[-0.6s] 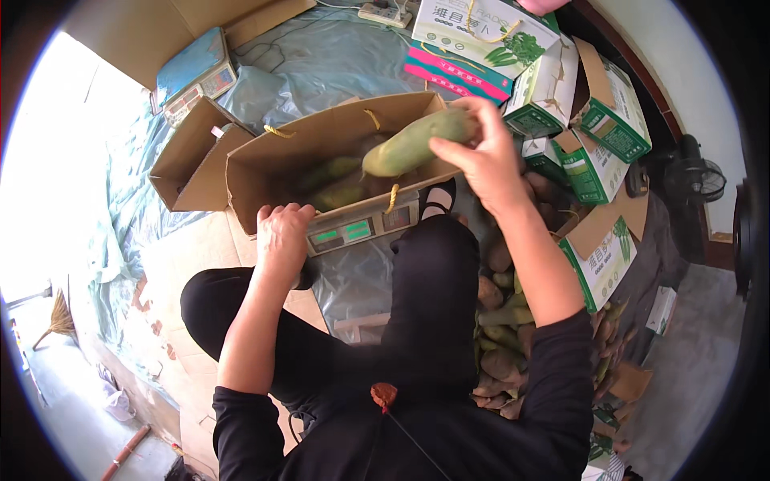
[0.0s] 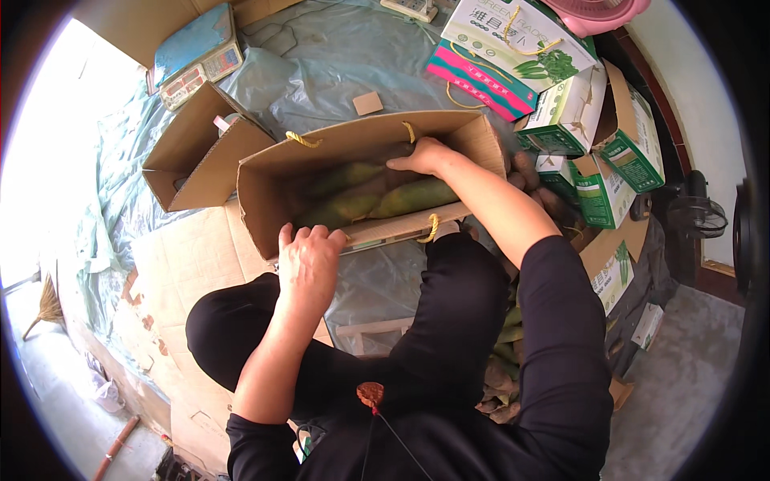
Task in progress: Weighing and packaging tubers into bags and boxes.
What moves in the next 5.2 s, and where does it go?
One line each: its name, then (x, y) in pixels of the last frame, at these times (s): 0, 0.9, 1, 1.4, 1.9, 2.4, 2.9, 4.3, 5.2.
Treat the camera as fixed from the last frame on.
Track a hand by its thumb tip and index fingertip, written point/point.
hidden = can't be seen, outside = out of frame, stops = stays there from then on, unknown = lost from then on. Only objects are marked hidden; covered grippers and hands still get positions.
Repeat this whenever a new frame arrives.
dull green tuber: hidden hidden hidden (530, 336) (497, 333) (494, 336) (551, 275) (499, 344) hidden
plump brown tuber: hidden hidden hidden (499, 372) (499, 372) (499, 372) (499, 372) (499, 372) (488, 347)
left hand: (319, 253)/(334, 243) (321, 247)/(331, 241) (320, 244)/(333, 236) (311, 236)/(321, 226) (303, 235)/(311, 218) (309, 242)/(318, 235) (313, 254)/(325, 241) (297, 232)/(300, 212) (315, 244)/(326, 233)
right hand: (389, 168)/(414, 155) (405, 148)/(411, 155) (411, 147)/(421, 155) (517, 167)/(521, 149) (514, 322)/(514, 327) (510, 325)/(505, 335) (552, 279)/(561, 271) (462, 336)/(470, 331) (481, 351)/(501, 333)

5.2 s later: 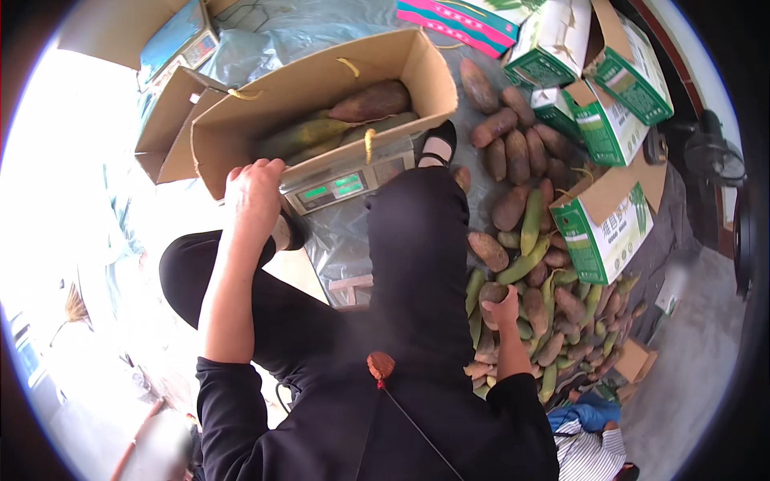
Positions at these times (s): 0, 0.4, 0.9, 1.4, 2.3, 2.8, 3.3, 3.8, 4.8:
plump brown tuber: (493, 301) (531, 147) (351, 106) (378, 119) stops
long bright green tuber: (531, 221) (531, 221) (531, 221) (531, 221) (530, 216) (521, 218) (452, 81) (325, 145) (325, 145)
right hand: (486, 305)/(508, 285) (515, 176)/(556, 125) (359, 126)/(348, 69) (522, 176)/(530, 159) (517, 232)/(532, 238) (516, 226)/(514, 227) (485, 140)/(492, 97) (415, 111)/(420, 74) (428, 248)/(445, 238)

